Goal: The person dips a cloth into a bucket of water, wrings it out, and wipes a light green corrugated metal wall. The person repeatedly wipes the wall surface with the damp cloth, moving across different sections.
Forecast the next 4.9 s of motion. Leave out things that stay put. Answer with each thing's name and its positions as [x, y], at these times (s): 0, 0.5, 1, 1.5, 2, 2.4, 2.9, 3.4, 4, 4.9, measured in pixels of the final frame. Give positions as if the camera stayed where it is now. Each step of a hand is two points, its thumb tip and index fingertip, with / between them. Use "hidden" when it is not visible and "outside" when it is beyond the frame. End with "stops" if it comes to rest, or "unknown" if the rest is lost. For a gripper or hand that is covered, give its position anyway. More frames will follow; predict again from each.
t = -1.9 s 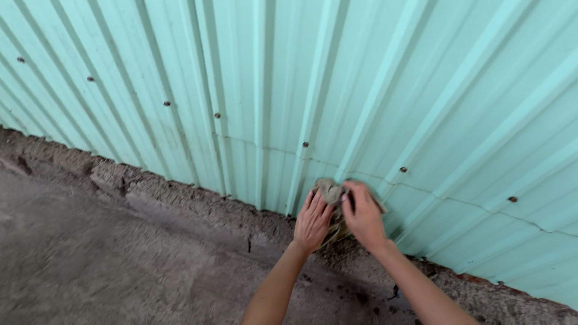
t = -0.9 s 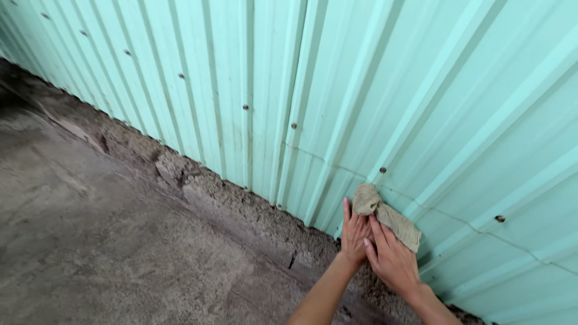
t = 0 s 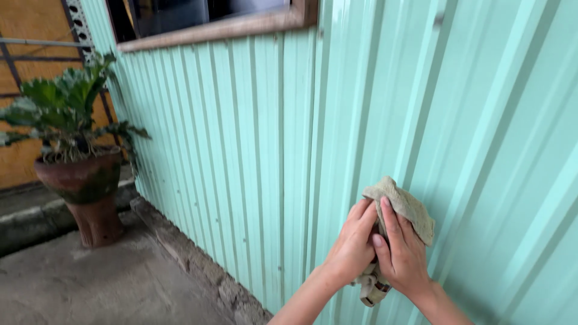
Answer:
beige striped cloth: [387, 226] [444, 119] [323, 150] [301, 86] [316, 155] [320, 129] [316, 169] [340, 116] [348, 52] [336, 78]
left hand: [374, 235]/[386, 202] [404, 117]/[434, 69] [299, 148]/[328, 122] [264, 95]/[270, 79] [276, 138]/[282, 129] [297, 126]/[290, 122] [324, 144]/[320, 116] [342, 90]/[326, 62] [342, 29]/outside [321, 56]/[312, 21]
right hand: [377, 233]/[384, 200] [419, 121]/[433, 70] [311, 169]/[341, 126] [303, 107]/[292, 87] [309, 179]/[325, 168] [320, 145]/[334, 128] [331, 155]/[352, 142] [355, 97]/[377, 76] [353, 31]/outside [341, 46]/[361, 12]

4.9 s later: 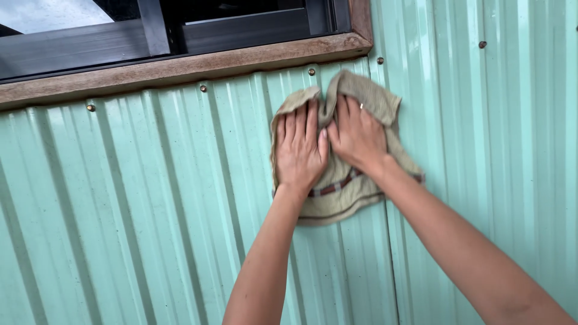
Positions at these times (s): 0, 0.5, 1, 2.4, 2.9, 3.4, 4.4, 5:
beige striped cloth: [339, 152] [334, 169] [341, 205] [344, 208] [354, 194] [351, 206] [349, 231] [328, 162]
left hand: [324, 131]/[311, 99] [321, 140]/[297, 118] [326, 182]/[310, 160] [331, 178]/[327, 170] [334, 167]/[333, 151] [333, 172]/[330, 143] [337, 198]/[332, 165] [311, 135]/[307, 102]
right hand: [331, 123]/[343, 94] [330, 141]/[331, 114] [337, 185]/[343, 166] [344, 165]/[355, 159] [360, 165]/[358, 152] [341, 188]/[346, 153] [343, 206]/[349, 176] [318, 142]/[325, 107]

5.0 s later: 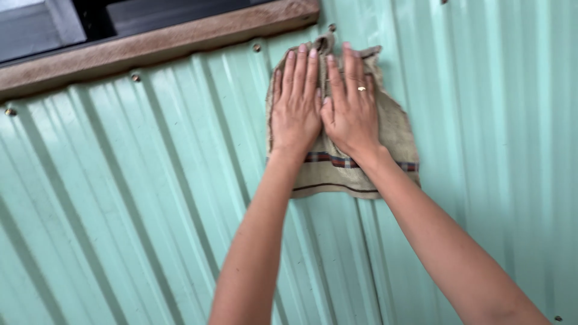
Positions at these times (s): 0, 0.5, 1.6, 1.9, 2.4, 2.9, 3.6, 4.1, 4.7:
beige striped cloth: [339, 126] [333, 208] [299, 112] [294, 105] [282, 121] [288, 133] [300, 130] [323, 206] [327, 255]
left hand: [320, 96]/[313, 57] [319, 178]/[317, 144] [276, 87]/[259, 53] [269, 78]/[250, 45] [259, 93]/[242, 66] [269, 111]/[252, 83] [275, 110]/[255, 78] [307, 184]/[298, 159] [320, 232]/[314, 201]
right hand: [328, 103]/[335, 62] [327, 183]/[336, 149] [283, 88]/[283, 52] [277, 78]/[278, 46] [265, 91]/[271, 56] [275, 113]/[285, 84] [293, 114]/[294, 81] [315, 189]/[317, 165] [326, 245]/[324, 218]

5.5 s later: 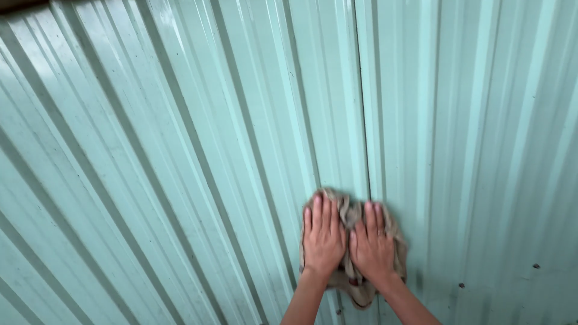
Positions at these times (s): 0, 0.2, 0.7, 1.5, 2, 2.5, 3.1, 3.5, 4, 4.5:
beige striped cloth: [350, 246] [352, 248] [337, 181] [317, 181] [327, 264] [320, 177] [332, 198] [337, 206] [316, 128] [316, 189]
left hand: [340, 221]/[332, 196] [342, 233]/[337, 207] [323, 168]/[312, 141] [307, 157]/[292, 127] [321, 254]/[327, 227] [306, 171]/[293, 145] [317, 181]/[300, 156] [311, 173]/[291, 152] [288, 108]/[263, 83] [293, 168]/[279, 148]
right hand: [353, 228]/[359, 214] [354, 236]/[361, 222] [329, 170]/[340, 150] [316, 168]/[325, 142] [329, 253]/[340, 245] [322, 168]/[334, 146] [322, 182]/[326, 152] [321, 181]/[334, 149] [299, 109]/[305, 82] [300, 176]/[310, 143]

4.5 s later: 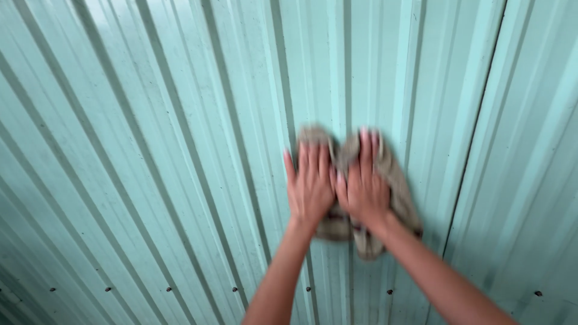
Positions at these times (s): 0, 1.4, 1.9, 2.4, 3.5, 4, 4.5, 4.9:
beige striped cloth: [354, 191] [333, 105] [311, 18] [310, 35] [283, 16] [274, 68] [256, 37] [256, 64]
left hand: [333, 166]/[322, 143] [310, 62]/[287, 30] outside outside outside [235, 24]/[218, 1] outside [213, 34]/[187, 14]
right hand: [340, 174]/[356, 142] [310, 67]/[320, 21] outside outside outside [247, 31]/outside [227, 1]/outside [224, 37]/outside

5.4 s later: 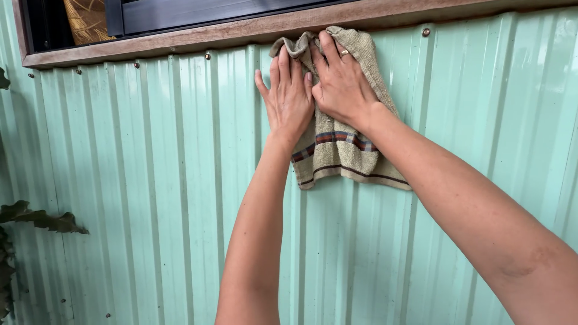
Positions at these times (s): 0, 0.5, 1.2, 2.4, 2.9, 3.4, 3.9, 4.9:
beige striped cloth: [341, 113] [332, 142] [341, 196] [339, 139] [333, 198] [353, 128] [366, 223] [388, 185]
left hand: [307, 79]/[294, 58] [300, 111]/[286, 87] [301, 169]/[288, 153] [290, 120]/[289, 111] [285, 166]/[283, 145] [322, 99]/[312, 61] [342, 184]/[330, 153] [364, 171]/[353, 147]
right hand: [315, 84]/[314, 45] [308, 117]/[301, 85] [323, 179]/[304, 150] [335, 81]/[337, 68] [330, 171]/[327, 148] [359, 76]/[360, 66] [364, 203]/[361, 192] [385, 175]/[387, 134]

